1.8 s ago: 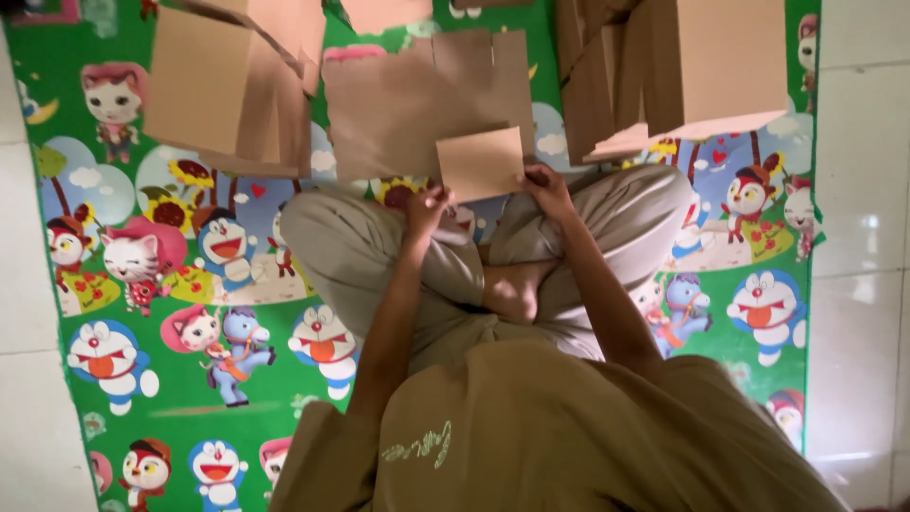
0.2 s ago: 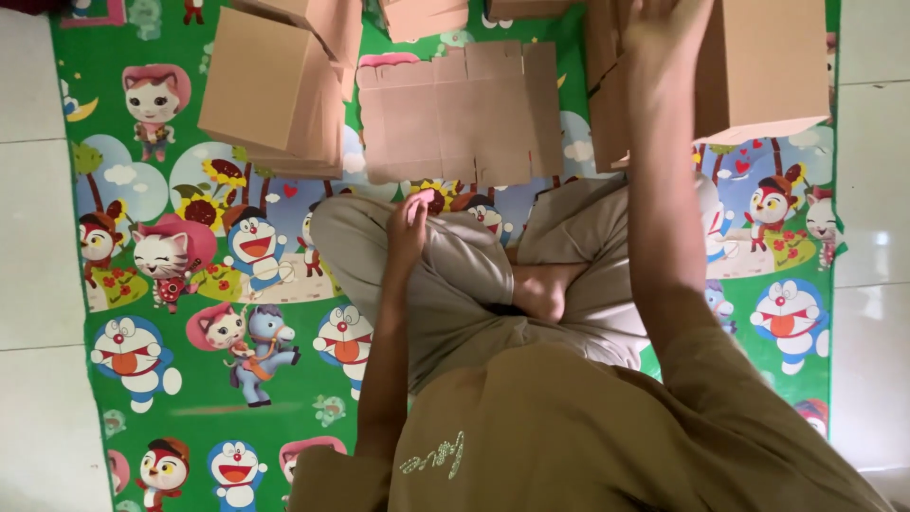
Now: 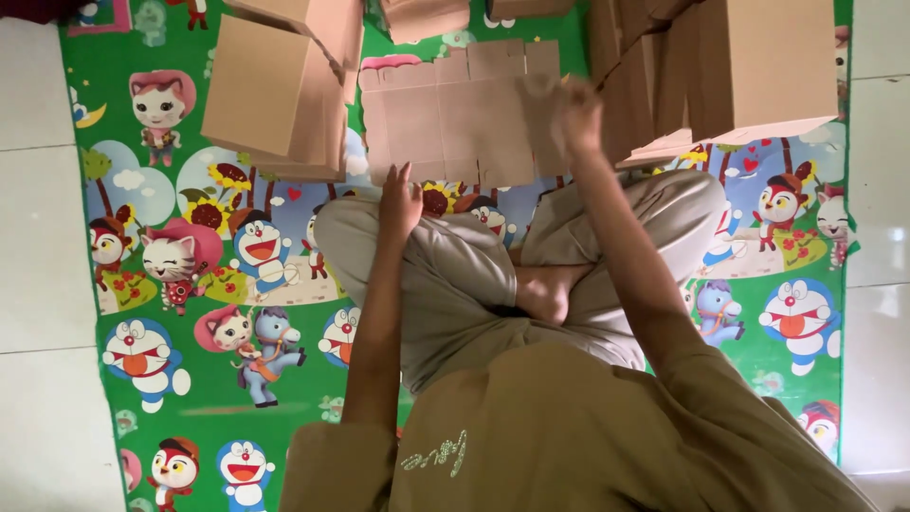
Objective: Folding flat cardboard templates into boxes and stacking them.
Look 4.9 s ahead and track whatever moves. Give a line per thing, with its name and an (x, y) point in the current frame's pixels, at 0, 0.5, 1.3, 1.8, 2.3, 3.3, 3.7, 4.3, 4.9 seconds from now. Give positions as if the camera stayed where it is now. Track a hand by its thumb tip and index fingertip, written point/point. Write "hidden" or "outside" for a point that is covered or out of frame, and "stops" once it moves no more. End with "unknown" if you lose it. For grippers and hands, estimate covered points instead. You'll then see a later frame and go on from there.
flat brown cardboard box template: (462, 114) (463, 111) (451, 123) (450, 138) (456, 138) (459, 141) (459, 136) (462, 129) (454, 151)
left hand: (423, 184)/(413, 160) (449, 211)/(432, 174) (459, 226)/(443, 189) (456, 223)/(442, 191) (455, 223)/(445, 192) (522, 242)/(523, 209) (522, 247)/(524, 203) (521, 247)/(525, 205) (389, 180)/(369, 171)
right hand: (566, 86)/(567, 84) (535, 157)/(561, 141) (510, 175)/(509, 156) (511, 178)/(511, 160) (510, 184)/(512, 158) (519, 212)/(507, 177) (517, 161)/(506, 120) (516, 143)/(513, 123) (509, 197)/(516, 169)

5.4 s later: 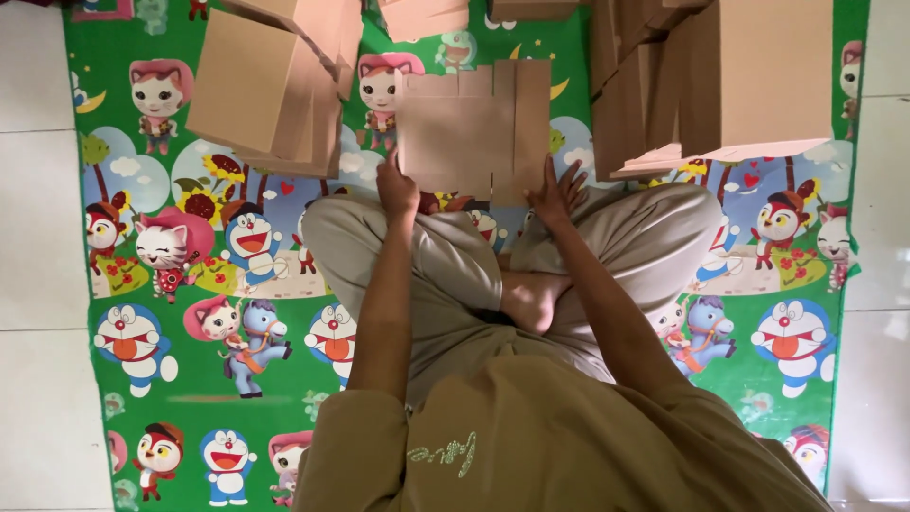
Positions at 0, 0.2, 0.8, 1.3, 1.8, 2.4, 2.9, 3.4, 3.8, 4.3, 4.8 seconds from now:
flat brown cardboard box template: (472, 134) (472, 134) (480, 137) (479, 138) (478, 132) (480, 126) (508, 131) (511, 144) (506, 139) (478, 143) (472, 144)
left hand: (407, 175)/(400, 147) (424, 188)/(418, 150) (418, 167)/(424, 115) (426, 193)/(422, 124) (417, 161)/(411, 151) (424, 155)/(415, 127) (508, 170)/(512, 128) (514, 141)/(499, 84) (498, 160)/(475, 132) (503, 207)/(458, 159) (500, 201)/(462, 159)
right hand: (522, 190)/(549, 153) (524, 190)/(550, 152) (527, 154)/(548, 134) (539, 192)/(518, 127) (527, 189)/(550, 130) (521, 188)/(561, 129) (544, 177)/(561, 140) (519, 203)/(563, 146) (519, 201)/(563, 145) (520, 193)/(571, 135) (512, 196)/(564, 136)

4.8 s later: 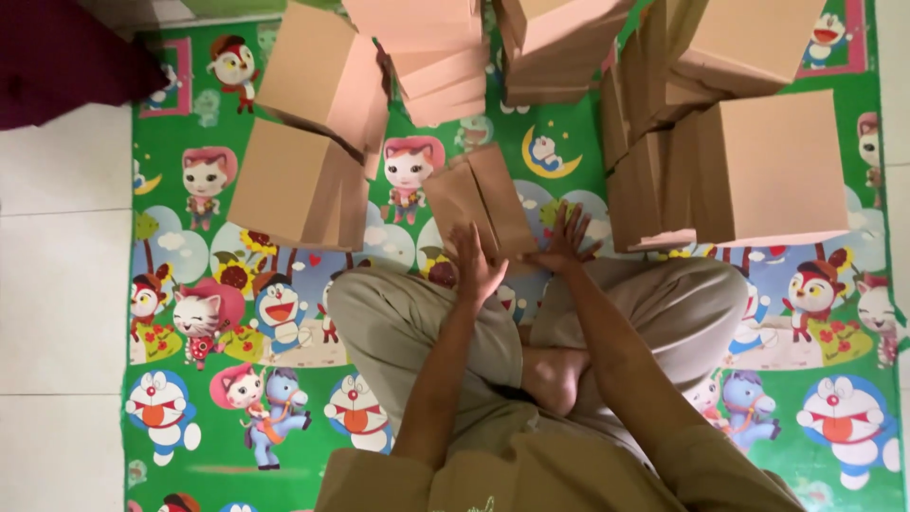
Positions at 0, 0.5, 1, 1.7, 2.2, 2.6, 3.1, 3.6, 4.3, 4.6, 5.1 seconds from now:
flat brown cardboard box template: (481, 206) (478, 196) (486, 205) (468, 188) (468, 211) (459, 199) (456, 194) (455, 193) (455, 189) (461, 192) (466, 197)
left hand: (507, 260)/(471, 220) (427, 243)/(407, 221) (450, 261)/(447, 235) (462, 253)/(453, 227) (468, 262)/(451, 239) (458, 251)/(440, 222) (455, 251)/(439, 223) (456, 253)/(441, 224) (463, 251)/(455, 219) (477, 264)/(454, 222) (484, 260)/(460, 219)
right hand: (519, 254)/(568, 199) (533, 242)/(555, 204) (537, 230)/(559, 216) (480, 228)/(482, 191) (467, 266)/(470, 222) (463, 255)/(459, 210) (453, 251)/(454, 211) (453, 248)/(452, 216) (464, 247)/(463, 223) (468, 239)/(465, 207) (467, 200)/(480, 159)

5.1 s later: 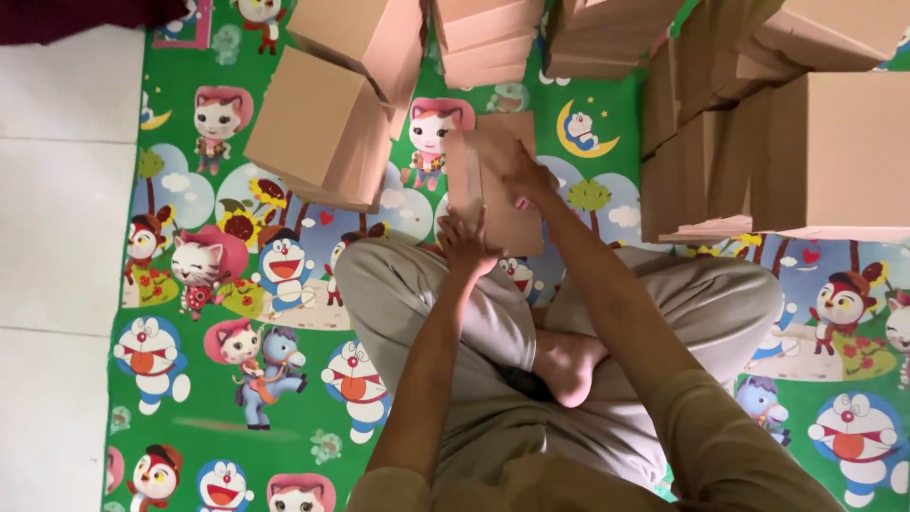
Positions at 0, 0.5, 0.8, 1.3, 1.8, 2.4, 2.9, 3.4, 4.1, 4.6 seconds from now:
flat brown cardboard box template: (492, 182) (490, 170) (495, 178) (521, 180) (522, 173) (512, 180) (512, 186) (523, 209) (524, 198) (529, 195)
left hand: (504, 250)/(482, 205) (503, 254)/(461, 207) (484, 253)/(465, 211) (512, 263)/(518, 213) (529, 246)/(532, 209) (525, 254)/(530, 221) (531, 251)/(527, 247) (531, 236)/(529, 201) (547, 252)/(540, 216) (552, 249)/(545, 215)
right hand: (494, 186)/(510, 142) (475, 216)/(509, 166) (516, 200)/(525, 170) (573, 260)/(569, 203) (573, 238)/(566, 232) (579, 221)/(564, 222) (552, 234)/(585, 198) (591, 259)/(591, 236) (587, 247)/(596, 245) (590, 236)/(603, 240)

